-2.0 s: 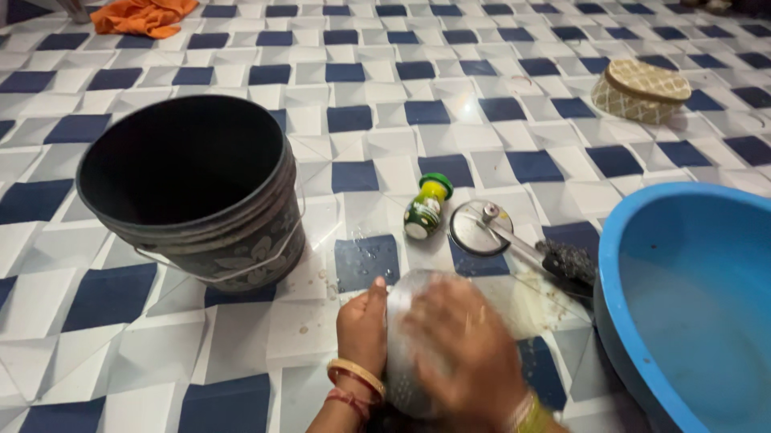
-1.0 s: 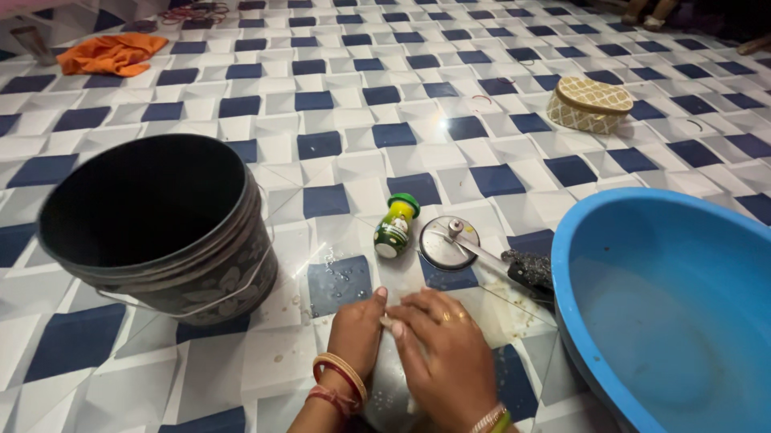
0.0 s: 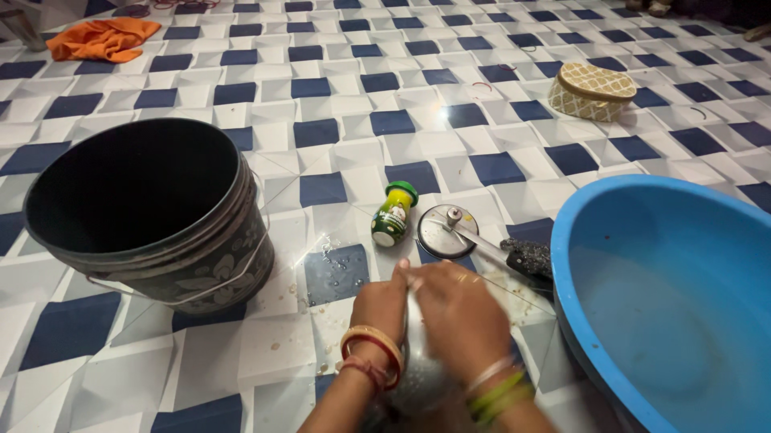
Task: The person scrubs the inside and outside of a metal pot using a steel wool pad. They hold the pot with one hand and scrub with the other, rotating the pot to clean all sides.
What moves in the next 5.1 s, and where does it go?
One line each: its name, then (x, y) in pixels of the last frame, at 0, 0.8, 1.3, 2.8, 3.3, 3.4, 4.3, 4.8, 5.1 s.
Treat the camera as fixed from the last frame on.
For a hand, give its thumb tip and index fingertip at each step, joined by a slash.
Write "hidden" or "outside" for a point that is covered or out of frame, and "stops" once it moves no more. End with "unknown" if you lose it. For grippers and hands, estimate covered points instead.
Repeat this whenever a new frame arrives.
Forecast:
metal pressure cooker pot with black handle: (418, 346) (424, 326) (415, 333) (407, 336) (410, 362) (409, 362) (415, 355) (409, 344) (403, 340)
beige scrubbing pad: (424, 289) (414, 295) (408, 300) (406, 318) (416, 308) (418, 306) (440, 296) (454, 328) (427, 319)
left hand: (402, 263)/(399, 303) (410, 258)/(424, 268) (415, 245)/(427, 258) (385, 271)/(396, 292) (391, 271)/(393, 314) (389, 280)/(387, 324) (387, 285)/(382, 319) (376, 274)/(376, 290) (384, 267)/(388, 275)
right hand: (420, 286)/(414, 279) (430, 285)/(424, 270) (422, 313)/(412, 289) (413, 327)/(405, 300) (421, 324)/(414, 302) (426, 315)/(420, 300) (445, 290)/(429, 298) (469, 291)/(453, 288) (447, 290)/(436, 264)

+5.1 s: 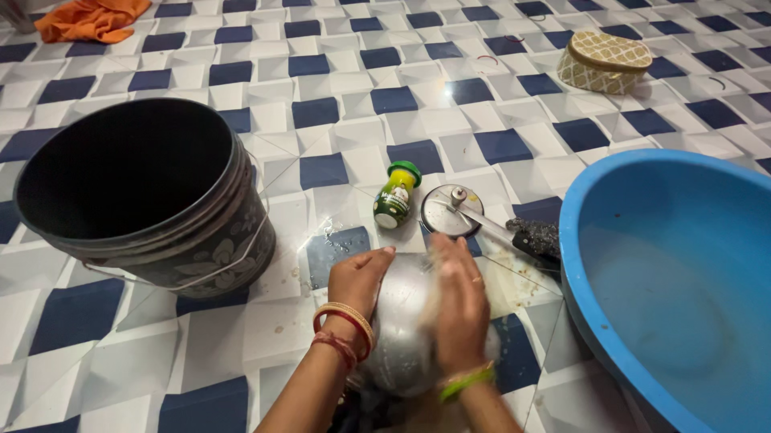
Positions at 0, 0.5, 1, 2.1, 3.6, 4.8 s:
metal pressure cooker pot with black handle: (410, 322) (409, 317) (407, 319) (419, 294) (466, 286) (452, 335)
beige scrubbing pad: (434, 301) (447, 277) (439, 271) hidden (399, 289) hidden
left hand: (390, 249)/(395, 257) (387, 246)/(389, 268) (386, 249)/(392, 260) (399, 239)/(401, 252) (367, 347)/(382, 306) (457, 235)/(446, 259)
right hand: (454, 272)/(443, 246) (463, 261)/(451, 241) (449, 243)/(440, 235) (406, 348)/(396, 316) (412, 306)/(411, 279) (431, 261)/(428, 264)

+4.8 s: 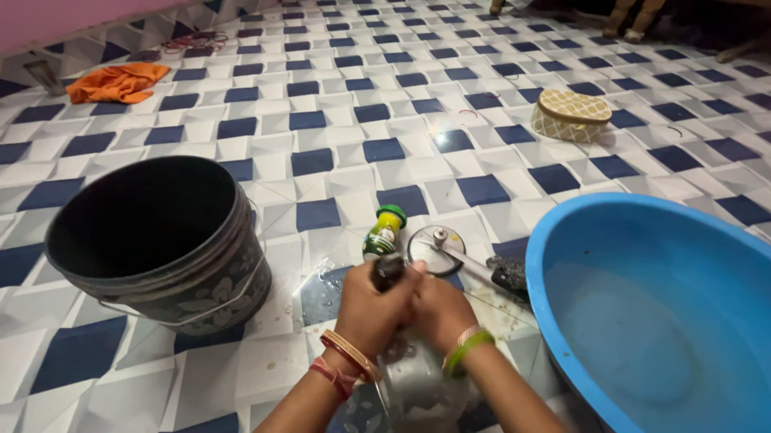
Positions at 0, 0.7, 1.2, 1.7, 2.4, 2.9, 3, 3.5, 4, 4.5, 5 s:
metal pressure cooker pot with black handle: (419, 361) (395, 341) (383, 338) (380, 345) (372, 336) (375, 331) (379, 330) (378, 330) (373, 327) (375, 327) (377, 337)
beige scrubbing pad: hidden hidden hidden hidden hidden hidden (424, 303) (436, 317) (427, 313) (413, 310) hidden
left hand: (422, 268)/(414, 290) (390, 263)/(386, 278) (354, 263)/(360, 280) (342, 264)/(348, 276) (315, 262)/(326, 275) (298, 265)/(307, 290) (294, 271)/(301, 296) (286, 271)/(293, 297) (283, 266)/(290, 286) (285, 264)/(297, 290) (323, 261)/(328, 274)
right hand: (406, 293)/(404, 296) (393, 300)/(392, 280) (378, 293)/(371, 273) (369, 293)/(364, 280) (367, 290)/(368, 275) (377, 284)/(376, 274) (420, 272)/(417, 273) (434, 281)/(418, 284) (428, 278)/(423, 276) (409, 275)/(407, 271) (351, 267)/(355, 268)

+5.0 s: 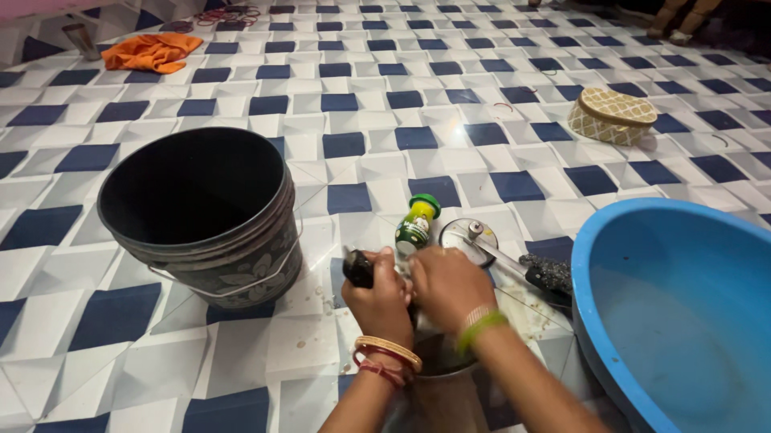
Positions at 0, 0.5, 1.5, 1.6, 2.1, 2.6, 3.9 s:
metal pressure cooker pot with black handle: (436, 330) (434, 332) (445, 342) (439, 343) (439, 337) (440, 332) (434, 303)
left hand: (384, 249)/(387, 262) (398, 250)/(402, 268) (416, 261)/(422, 275) (401, 254)/(408, 268) (401, 243)/(411, 261) (393, 244)/(397, 260) (348, 250)/(351, 263)
right hand: (411, 258)/(411, 259) (409, 267)/(413, 268) (421, 267)/(422, 275) (422, 272)/(421, 273) (426, 271)/(428, 270) (436, 276)/(439, 266) (490, 254)/(480, 262)

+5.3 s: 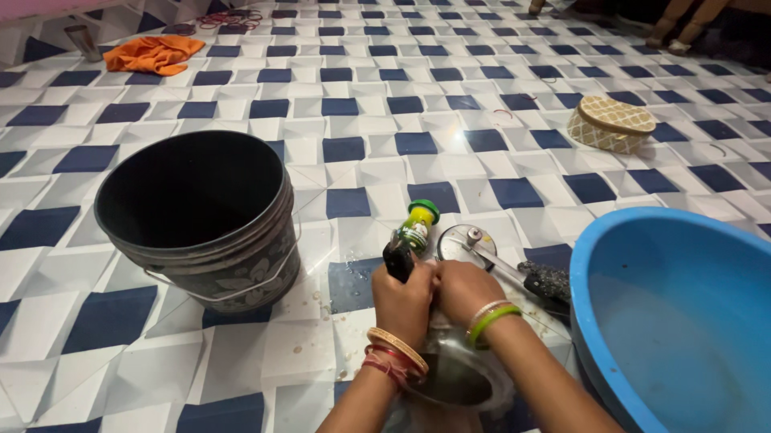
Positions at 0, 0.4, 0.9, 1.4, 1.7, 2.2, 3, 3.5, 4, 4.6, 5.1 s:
metal pressure cooker pot with black handle: (451, 358) (448, 354) (453, 371) (458, 373) (450, 363) (451, 358) (458, 333) (453, 323) (453, 344) (452, 346) (450, 354)
beige scrubbing pad: hidden hidden hidden hidden (449, 345) (450, 358) hidden hidden hidden (430, 322) (428, 318)
left hand: (430, 264)/(427, 276) (421, 261)/(424, 278) (437, 260)/(434, 271) (447, 267)/(442, 281) (420, 262)/(417, 279) (421, 253)/(418, 266) (397, 260)/(400, 275) (397, 266)/(397, 277) (399, 268)/(404, 287) (400, 275)/(399, 287) (402, 278)/(400, 293)
right hand: (429, 274)/(430, 279) (430, 282)/(426, 276) (442, 285)/(447, 307) (446, 291)/(445, 291) (456, 348)/(451, 321) (453, 360)/(445, 328) (447, 283)/(450, 272) (443, 272)/(443, 263) (430, 283)/(433, 279) (426, 281)/(429, 278) (432, 289)/(440, 278)

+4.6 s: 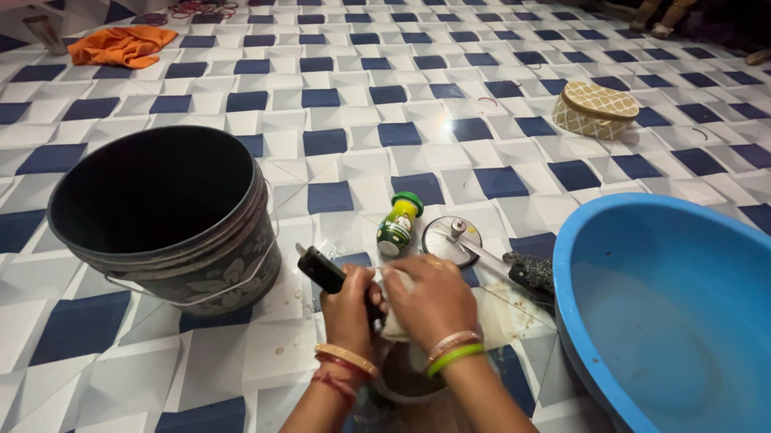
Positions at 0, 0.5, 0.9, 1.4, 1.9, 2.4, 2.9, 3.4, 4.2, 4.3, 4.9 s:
metal pressure cooker pot with black handle: (422, 339) (420, 348) (425, 342) (420, 358) (405, 367) (396, 360) (401, 360) (397, 378) (411, 335) (409, 338) (401, 353)
beige scrubbing pad: (400, 315) (399, 311) (458, 302) (415, 327) (416, 319) (409, 313) (402, 307) (425, 313) (457, 321) (431, 306) (409, 315)
left hand: (367, 269)/(367, 281) (369, 271)/(367, 287) (381, 264)/(375, 279) (390, 237)/(391, 265) (379, 243)/(375, 261) (402, 247)/(394, 250) (389, 258)/(381, 270) (406, 288)/(388, 284) (384, 286)/(386, 273) (381, 279)/(381, 279) (391, 282)/(369, 278)
right hand: (394, 273)/(399, 270) (401, 281)/(411, 269) (454, 277)/(447, 279) (395, 295)/(396, 298) (399, 294)/(396, 308) (401, 300)/(400, 302) (407, 301)/(408, 293) (414, 329)/(418, 306) (443, 286)/(425, 292) (431, 281)/(421, 278) (410, 305)/(406, 291)

